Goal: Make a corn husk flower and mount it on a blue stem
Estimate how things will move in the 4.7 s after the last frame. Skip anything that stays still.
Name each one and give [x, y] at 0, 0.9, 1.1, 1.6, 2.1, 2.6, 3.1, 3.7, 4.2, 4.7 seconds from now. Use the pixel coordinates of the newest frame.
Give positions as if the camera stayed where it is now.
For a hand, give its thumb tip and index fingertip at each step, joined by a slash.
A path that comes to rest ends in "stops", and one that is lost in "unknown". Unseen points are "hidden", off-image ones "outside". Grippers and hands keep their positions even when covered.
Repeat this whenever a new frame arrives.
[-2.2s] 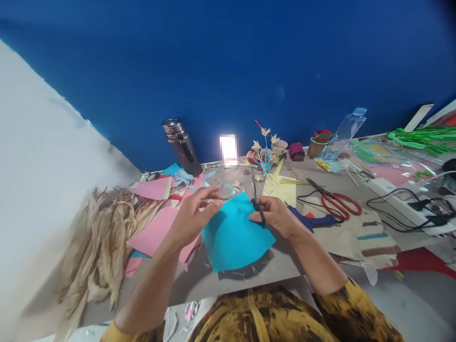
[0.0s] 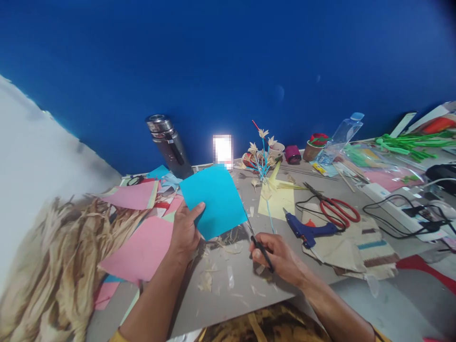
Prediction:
blue paper sheet: [214, 201] [214, 202] [213, 201] [214, 202] [218, 206] [218, 208] [226, 213] [227, 218] [222, 220] [201, 211]
black-handled scissors: [255, 241] [254, 240] [254, 240] [253, 241] [251, 234] [250, 231] [250, 222] [251, 212] [249, 211] [265, 227]
left hand: [206, 200]/[200, 189] [206, 200]/[200, 189] [208, 200]/[199, 188] [208, 201]/[200, 189] [212, 203]/[206, 193] [212, 204]/[208, 196] [219, 209]/[216, 201] [223, 213]/[221, 203] [220, 212]/[217, 205] [191, 203]/[184, 194]
right hand: [250, 254]/[253, 258] [247, 252]/[254, 258] [246, 251]/[257, 260] [245, 252]/[256, 260] [240, 241]/[251, 254] [238, 235]/[251, 250] unknown

